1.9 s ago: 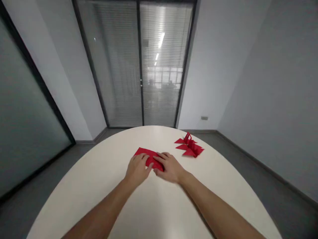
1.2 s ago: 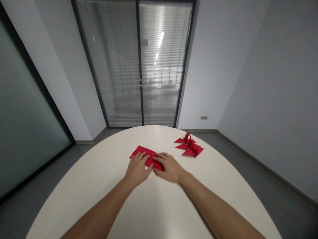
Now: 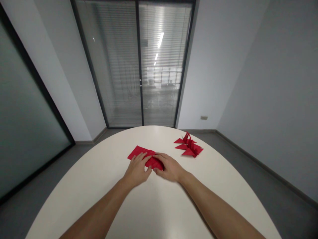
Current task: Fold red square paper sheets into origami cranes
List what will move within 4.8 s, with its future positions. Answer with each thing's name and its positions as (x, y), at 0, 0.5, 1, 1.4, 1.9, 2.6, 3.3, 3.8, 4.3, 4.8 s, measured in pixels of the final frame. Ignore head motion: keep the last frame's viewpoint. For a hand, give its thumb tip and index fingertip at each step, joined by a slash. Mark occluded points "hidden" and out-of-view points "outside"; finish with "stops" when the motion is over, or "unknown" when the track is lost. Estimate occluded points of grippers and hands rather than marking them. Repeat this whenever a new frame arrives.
red origami paper sheet: (148, 158) (149, 158) (148, 157) (153, 152) (155, 151) (155, 152) (152, 156) (154, 159) (154, 161) (154, 163)
left hand: (150, 167)/(151, 156) (149, 168)/(152, 155) (147, 162)/(151, 160) (143, 154)/(147, 153) (147, 157)/(149, 156) (149, 157)/(150, 162) (143, 157)/(143, 150) (148, 164)/(153, 158) (151, 166)/(154, 157) (150, 162)/(156, 156)
right hand: (156, 170)/(153, 156) (158, 174)/(151, 154) (156, 168)/(152, 158) (160, 156)/(161, 145) (159, 156)/(156, 152) (160, 154)/(161, 147) (159, 159)/(159, 148) (162, 159)/(159, 149) (155, 167)/(154, 154) (156, 166)/(149, 159)

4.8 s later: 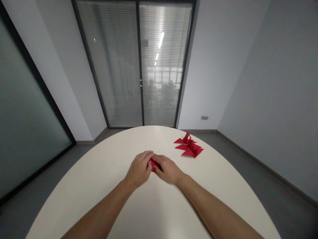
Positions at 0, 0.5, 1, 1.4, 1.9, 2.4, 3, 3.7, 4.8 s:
left hand: (149, 162)/(156, 156) (153, 165)/(157, 157) (154, 166)/(153, 156) (153, 165)/(153, 156) (151, 162)/(152, 158) (147, 159)/(149, 156) (146, 160)/(147, 155) (147, 161)/(151, 157) (145, 156)/(147, 155)
right hand: (156, 166)/(149, 159) (158, 162)/(156, 154) (159, 162)/(158, 152) (158, 162)/(155, 156) (160, 160)/(155, 160) (162, 157)/(159, 153) (165, 159)/(157, 152) (155, 165)/(154, 154) (160, 156)/(159, 150)

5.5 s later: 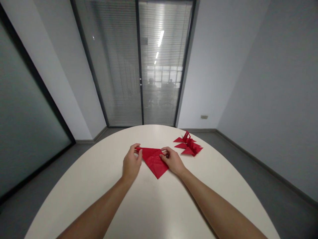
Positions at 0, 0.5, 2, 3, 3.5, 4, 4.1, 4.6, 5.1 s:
left hand: (141, 150)/(140, 145) (139, 153)/(141, 151) (151, 165)/(154, 155) (152, 166)/(154, 156) (152, 166)/(154, 156) (149, 165)/(152, 156) (149, 165)/(151, 154) (149, 164)/(153, 156) (150, 164)/(154, 156)
right hand: (161, 154)/(160, 151) (160, 155)/(161, 151) (159, 162)/(154, 156) (159, 158)/(159, 151) (162, 157)/(163, 143) (166, 159)/(160, 145) (166, 160)/(157, 151) (164, 162)/(156, 161) (152, 162)/(150, 152)

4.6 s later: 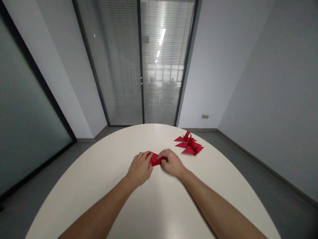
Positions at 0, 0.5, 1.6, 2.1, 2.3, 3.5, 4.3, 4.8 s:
left hand: (150, 164)/(154, 155) (151, 163)/(155, 155) (154, 166)/(154, 153) (154, 166)/(153, 153) (153, 166)/(154, 153) (152, 161)/(153, 151) (149, 156)/(151, 147) (152, 162)/(160, 158)
right hand: (165, 161)/(157, 161) (152, 161)/(151, 151) (156, 167)/(152, 154) (156, 167)/(152, 154) (156, 167)/(152, 154) (159, 158)/(153, 153) (164, 152)/(160, 145) (167, 151)/(161, 148)

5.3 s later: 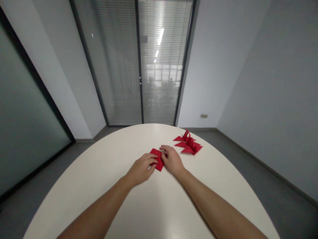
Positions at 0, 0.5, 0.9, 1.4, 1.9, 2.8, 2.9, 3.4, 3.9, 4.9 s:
left hand: (155, 165)/(159, 164) (150, 163)/(156, 159) (151, 163)/(156, 155) (150, 162)/(158, 155) (149, 161)/(150, 154) (148, 162)/(154, 156) (150, 163)/(155, 157) (151, 161)/(154, 156) (150, 162)/(155, 158) (151, 164)/(152, 157)
right hand: (164, 154)/(159, 148) (157, 161)/(151, 158) (158, 164)/(152, 155) (155, 170)/(152, 153) (158, 159)/(154, 154) (160, 159)/(155, 151) (161, 158)/(156, 151) (159, 159)/(156, 152) (159, 157)/(156, 153) (154, 162)/(153, 161)

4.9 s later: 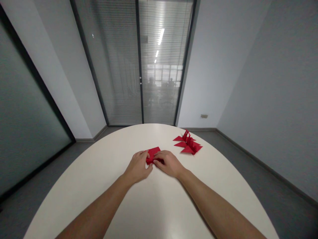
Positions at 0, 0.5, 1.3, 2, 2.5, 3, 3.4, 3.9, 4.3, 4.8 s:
left hand: (151, 163)/(152, 157) (150, 158)/(152, 156) (147, 158)/(149, 158) (150, 159)/(151, 160) (150, 163)/(156, 157) (151, 162)/(156, 162) (152, 163)/(153, 157) (152, 163)/(154, 159) (150, 160)/(151, 161) (150, 161)/(151, 160)
right hand: (154, 161)/(152, 161) (157, 157)/(156, 160) (158, 158)/(156, 158) (157, 161)/(154, 163) (158, 161)/(149, 158) (158, 160)/(154, 157) (157, 167)/(152, 157) (158, 162)/(154, 159) (157, 162)/(154, 158) (160, 162)/(159, 161)

